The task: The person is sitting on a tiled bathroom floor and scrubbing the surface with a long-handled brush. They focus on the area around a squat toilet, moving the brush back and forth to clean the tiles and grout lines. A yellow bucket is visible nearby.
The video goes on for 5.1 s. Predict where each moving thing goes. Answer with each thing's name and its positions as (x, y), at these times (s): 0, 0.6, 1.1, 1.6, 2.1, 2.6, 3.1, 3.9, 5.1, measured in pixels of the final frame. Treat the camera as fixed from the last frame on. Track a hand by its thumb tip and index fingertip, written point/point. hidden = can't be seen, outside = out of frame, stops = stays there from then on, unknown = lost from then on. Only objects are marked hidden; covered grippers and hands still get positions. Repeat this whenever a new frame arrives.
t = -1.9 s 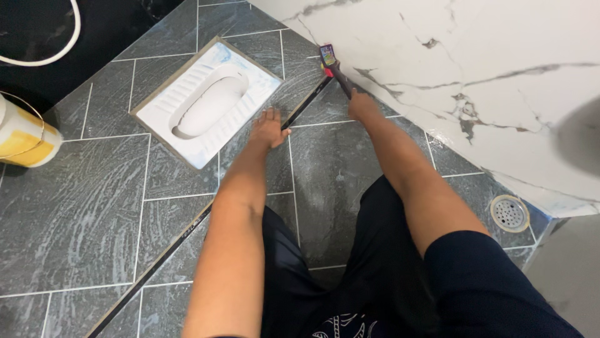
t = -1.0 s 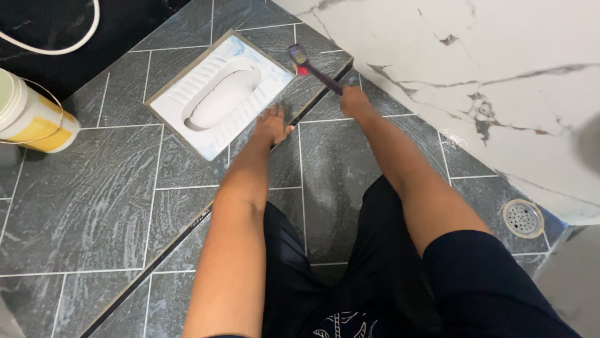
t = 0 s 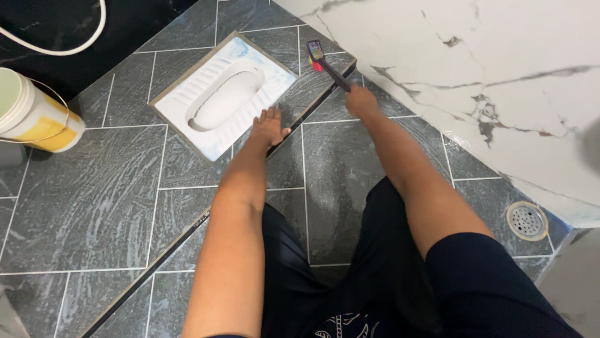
long-handled purple scrub brush: (331, 71) (322, 79) (320, 76) (307, 84) (274, 90) (290, 90) (294, 88) (294, 85) (338, 91)
left hand: (289, 131)/(277, 108) (305, 126)/(302, 101) (322, 109)/(321, 89) (300, 112)/(294, 102) (283, 114)/(275, 111) (289, 115)/(283, 108) (290, 116)/(287, 110) (294, 110)/(292, 108) (326, 111)/(325, 108)
right hand: (347, 94)/(352, 89) (324, 106)/(334, 114) (320, 106)/(322, 104) (351, 106)/(354, 95) (360, 108)/(364, 90) (355, 106)/(356, 88) (355, 110)/(358, 93) (357, 111)/(361, 98) (372, 109)/(378, 92)

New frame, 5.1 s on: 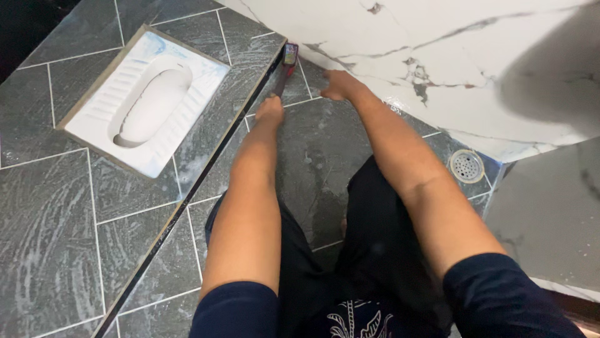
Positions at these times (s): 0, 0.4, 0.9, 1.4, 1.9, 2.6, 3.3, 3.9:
long-handled purple scrub brush: (283, 78) (268, 92) (258, 103) (287, 85) (278, 91) (284, 85) (283, 100) (298, 113)
left hand: (276, 102)/(273, 98) (254, 115)/(254, 107) (235, 128)/(235, 117) (284, 116)/(280, 108) (267, 118)/(267, 113) (291, 113)/(282, 117) (290, 119)/(298, 133) (315, 142)/(315, 146)
right hand: (322, 94)/(325, 74) (326, 95)/(327, 77) (319, 98)/(320, 84) (319, 103)/(319, 88) (322, 103)/(325, 89) (292, 110)/(302, 94) (281, 126)/(280, 134) (293, 143)/(295, 148)

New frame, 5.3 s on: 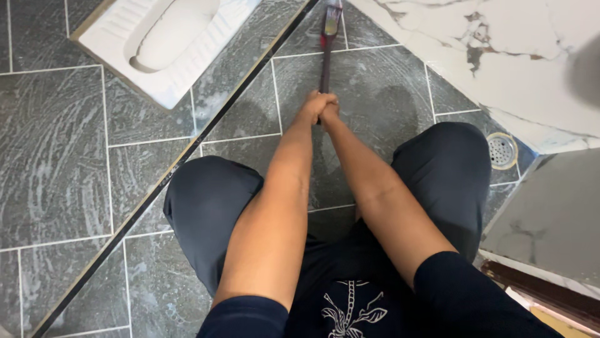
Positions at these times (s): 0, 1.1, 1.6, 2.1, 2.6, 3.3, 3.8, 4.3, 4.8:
long-handled purple scrub brush: (326, 58) (270, 67) (254, 94) (290, 64) (282, 15) outside outside (277, 8) (142, 135)
left hand: (336, 99)/(329, 95) (316, 87)/(304, 94) (310, 100)/(291, 111) (328, 92)/(324, 93) (300, 38)/(292, 34) outside outside (292, 31)/(290, 29) (181, 134)/(178, 138)
right hand: (320, 88)/(320, 92) (295, 98)/(299, 100) (295, 110)/(298, 113) (302, 98)/(306, 96) (276, 45)/(281, 51) (262, 6)/outside outside/(277, 8) (271, 41)/(272, 48) (179, 156)/(186, 161)

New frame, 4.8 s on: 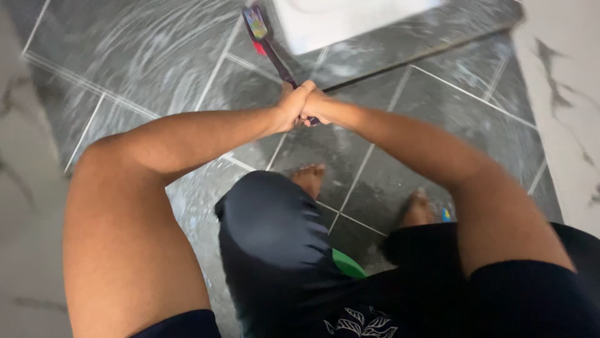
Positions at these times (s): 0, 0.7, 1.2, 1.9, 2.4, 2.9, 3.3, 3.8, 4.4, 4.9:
long-handled purple scrub brush: (277, 62) (245, 114) (232, 78) (256, 81) (257, 77) (254, 80) (248, 89) (275, 78) (233, 97) (229, 112)
left hand: (313, 81)/(303, 84) (275, 115)/(286, 135) (257, 88)/(255, 90) (279, 99)/(272, 99) (279, 97)/(277, 97) (281, 106)/(276, 103) (277, 113)/(270, 112) (294, 109)/(291, 106) (274, 110)/(264, 113) (278, 112)/(257, 126)
right hand: (292, 99)/(296, 107) (255, 135)/(258, 141) (241, 108)/(247, 115) (264, 125)/(268, 126) (262, 116)/(268, 123) (266, 119)/(271, 127) (263, 132)/(269, 135) (274, 124)/(277, 130) (264, 132)/(267, 135) (268, 133)/(265, 132)

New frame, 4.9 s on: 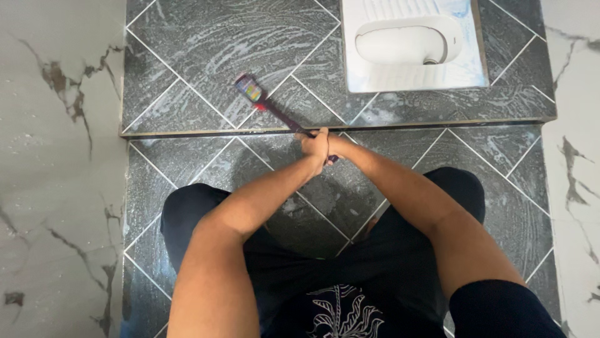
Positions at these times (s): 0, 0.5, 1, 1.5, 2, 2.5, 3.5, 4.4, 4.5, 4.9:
long-handled purple scrub brush: (280, 115) (319, 95) (319, 86) (317, 84) (276, 112) (334, 84) (323, 88) (313, 91) (284, 109) (330, 85)
left hand: (324, 128)/(299, 135) (334, 126)/(331, 125) (296, 138)/(286, 122) (292, 134)/(302, 98) (284, 135)/(278, 129) (288, 134)/(279, 126) (280, 129)/(274, 123) stops
right hand: (308, 144)/(305, 142) (309, 132)/(310, 136) (324, 121)/(326, 111) (325, 119)/(329, 98) (306, 140)/(299, 117) (337, 119)/(344, 98) (327, 128)/(335, 105) (326, 128)/(327, 104) (312, 141)/(307, 117) (334, 121)/(341, 101)

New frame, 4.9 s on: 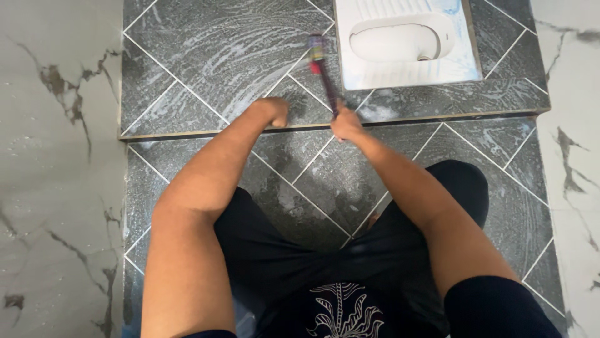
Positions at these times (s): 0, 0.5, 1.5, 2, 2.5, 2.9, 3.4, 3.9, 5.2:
long-handled purple scrub brush: (327, 84) (279, 128) (265, 122) (331, 76) (261, 126) (332, 75) (265, 120) (331, 75) (262, 109)
right hand: (332, 119)/(339, 99) (306, 147)/(297, 124) (307, 133)/(307, 125) (339, 112)/(342, 98) (302, 137)/(297, 124) (340, 109)/(347, 98) (304, 134)/(300, 120) (336, 111)/(344, 106) (301, 135)/(299, 123)

